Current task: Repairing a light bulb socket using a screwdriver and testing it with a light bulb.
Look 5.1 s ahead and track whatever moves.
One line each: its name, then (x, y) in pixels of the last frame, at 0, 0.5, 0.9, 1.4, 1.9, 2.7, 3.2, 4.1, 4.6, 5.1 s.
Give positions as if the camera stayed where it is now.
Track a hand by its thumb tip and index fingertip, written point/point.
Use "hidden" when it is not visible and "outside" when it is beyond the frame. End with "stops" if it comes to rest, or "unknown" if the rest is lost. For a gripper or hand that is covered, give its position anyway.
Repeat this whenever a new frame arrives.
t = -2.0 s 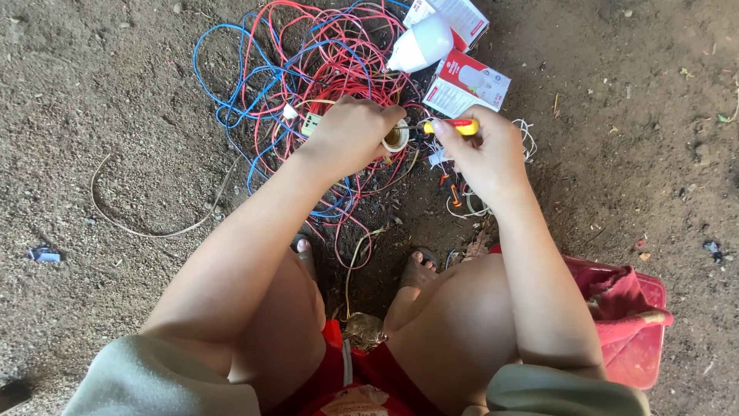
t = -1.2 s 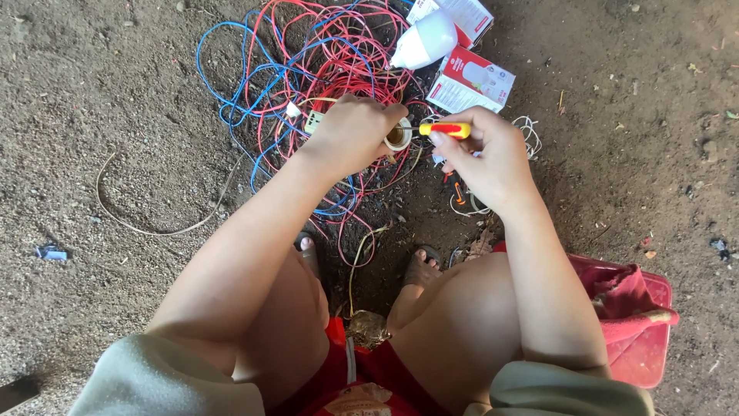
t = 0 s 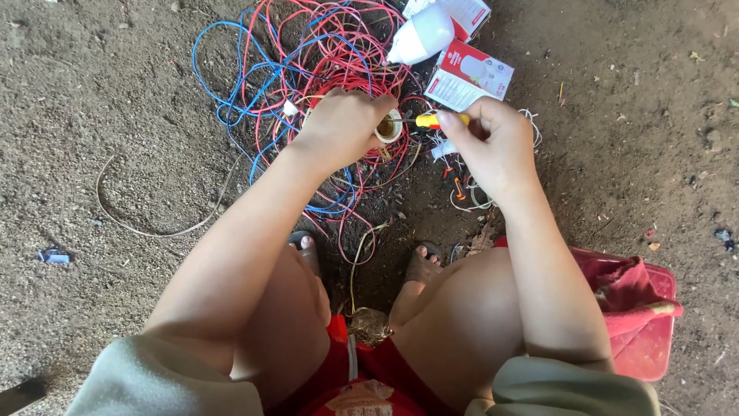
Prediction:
white light bulb socket: (387, 127) (389, 125) (386, 125) (386, 122) (374, 107) (373, 109) (375, 110) (374, 106) (379, 114) (375, 116)
yellow and red screwdriver: (433, 120) (443, 109) (435, 126) (440, 122) (439, 123) (420, 130) (419, 125) (422, 119) (442, 120) (430, 125)
left hand: (376, 145)/(387, 110) (379, 144)/(390, 107) (378, 144)/(386, 108) (376, 137)/(390, 100) (362, 114)/(378, 82) (356, 115)/(376, 81) (357, 118)/(380, 81) (371, 127)/(372, 89) (374, 140)/(371, 99) (361, 134)/(369, 97)
right hand: (442, 117)/(454, 130) (441, 116)/(449, 86) (434, 126)/(442, 128) (448, 109)/(464, 142) (444, 126)/(460, 131) (417, 138)/(433, 130) (417, 139)/(424, 114) (415, 132)/(422, 110) (421, 122)/(433, 118) (425, 109)/(437, 147)

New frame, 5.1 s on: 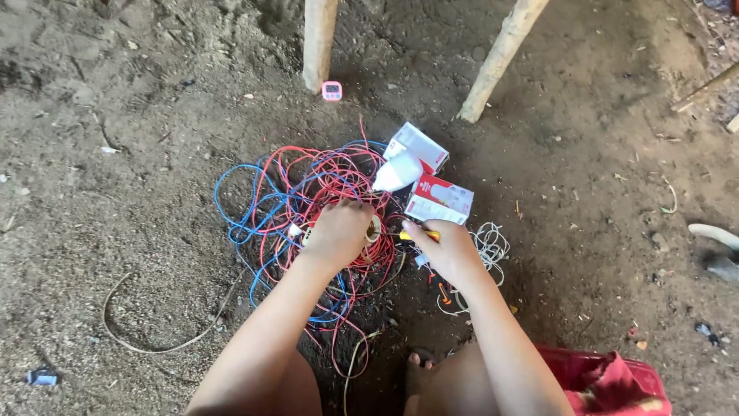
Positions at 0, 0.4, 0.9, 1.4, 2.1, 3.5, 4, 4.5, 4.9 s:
white light bulb socket: (372, 229) (380, 225) (376, 228) (375, 227) (368, 222) (369, 217) stops
yellow and red screwdriver: (415, 236) (419, 233) (417, 236) (416, 235) (411, 226) (409, 228) (409, 229) (405, 231) (395, 243)
left hand: (362, 243)/(367, 216) (371, 238)/(373, 212) (364, 241)/(371, 216) (364, 241)/(371, 214) (364, 239)/(365, 212) (361, 232)/(367, 205) (361, 232)/(368, 204) (360, 232)/(369, 203) (356, 226)/(371, 200)
right hand: (409, 224)/(421, 251) (415, 243)/(422, 229) (414, 231)/(422, 245) (413, 244)/(420, 234) (413, 242)/(416, 221) (407, 236)/(417, 217) (408, 236)/(414, 231) (411, 227)/(413, 239) (397, 257)/(395, 228)

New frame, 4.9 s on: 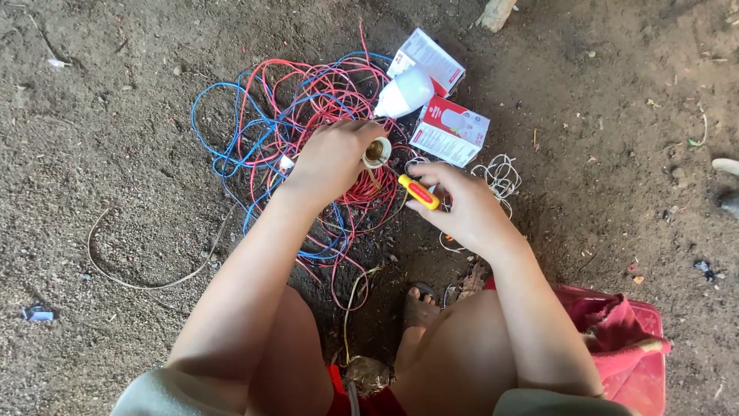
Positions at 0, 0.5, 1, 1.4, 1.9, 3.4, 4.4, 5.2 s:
right hand: (417, 208)/(415, 171) (412, 190)/(419, 208) (417, 199)/(425, 175) (413, 199)/(424, 176) (416, 193)/(423, 187) (415, 188)/(423, 177) (423, 172)/(423, 196) (402, 197)/(414, 169)

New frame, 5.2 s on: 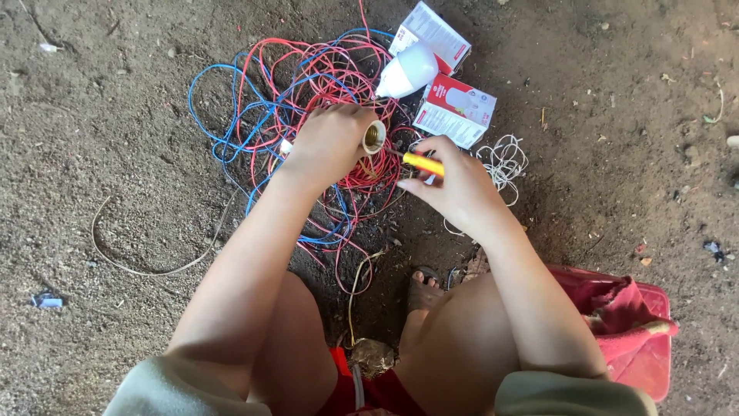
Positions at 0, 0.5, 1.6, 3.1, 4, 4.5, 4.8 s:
white light bulb socket: (373, 136) (371, 136) (369, 135) (373, 97) (360, 120) (368, 111) (348, 114)
yellow and red screwdriver: (420, 163) (411, 154) (416, 154) (459, 140) (484, 132) (492, 185) (476, 199)
left hand: (366, 152)/(372, 120) (363, 153)/(369, 121) (361, 153)/(369, 120) (368, 109)/(381, 69) (353, 134)/(365, 104) (362, 125)/(373, 98) (342, 127)/(349, 100)
right hand: (406, 179)/(418, 149) (413, 151)/(416, 161) (421, 148)/(426, 170) (483, 137)/(477, 143) (510, 126)/(508, 140) (510, 183)/(501, 186) (485, 198)/(484, 198)

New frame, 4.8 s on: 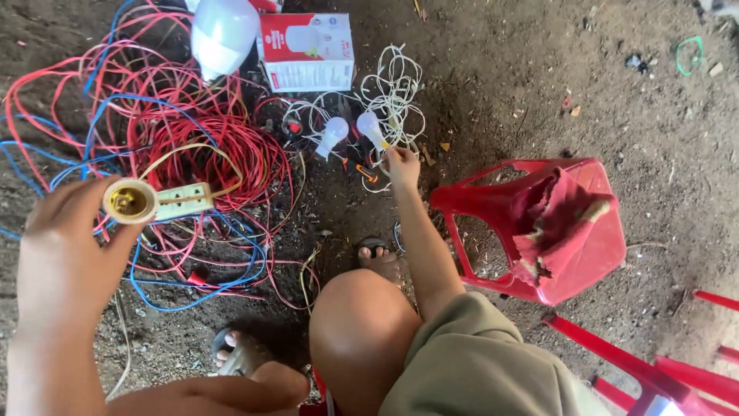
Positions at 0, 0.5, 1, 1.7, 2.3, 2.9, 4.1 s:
white light bulb socket: (131, 202) (140, 200) (141, 198) (116, 226) (84, 277) (60, 301) outside
yellow and red screwdriver: (388, 148) (380, 165) hidden hidden (382, 164) stops
black and orange screwdriver: (363, 171) (363, 171) (360, 164) (362, 162) (270, 226) (190, 324) (324, 163)
left hand: (135, 221)/(113, 187) (146, 216)/(125, 181) (151, 212)/(128, 180) (120, 246)/(102, 204) (96, 292)/(64, 253) (76, 314)/(36, 276) outside
right hand: (391, 151)/(391, 150) (382, 172)/(385, 167) (358, 174)/(364, 163) (360, 168)/(370, 161) (313, 183)/(288, 129) (216, 287)/(205, 257) (306, 145)/(305, 139)

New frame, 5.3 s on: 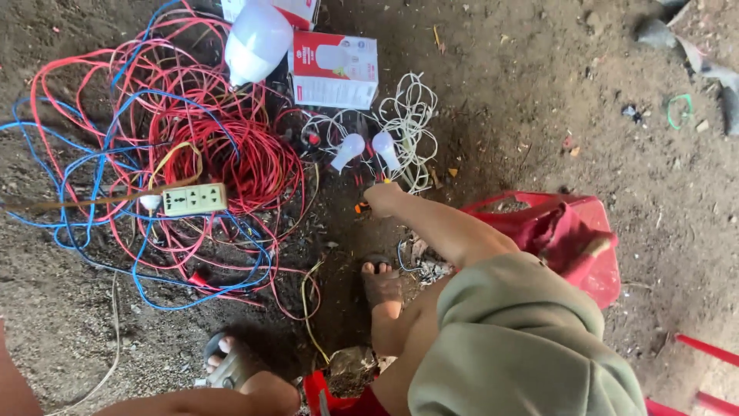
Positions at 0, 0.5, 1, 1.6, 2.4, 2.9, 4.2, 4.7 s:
white light bulb socket: hidden hidden (26, 186) (97, 190) (196, 109) (165, 80) hidden (502, 28)
black and orange screwdriver: (364, 206) (344, 179) stops
white plug on yellowish cord: (150, 201) (150, 201) (150, 201) (150, 201) (150, 201) hidden (119, 248) (165, 257)
right hand: (377, 213)/(376, 206) (379, 189)/(375, 188) (344, 162)/(330, 149) (140, 230)/(112, 189) (177, 143)/(182, 107) (151, 111)/(139, 72) unknown

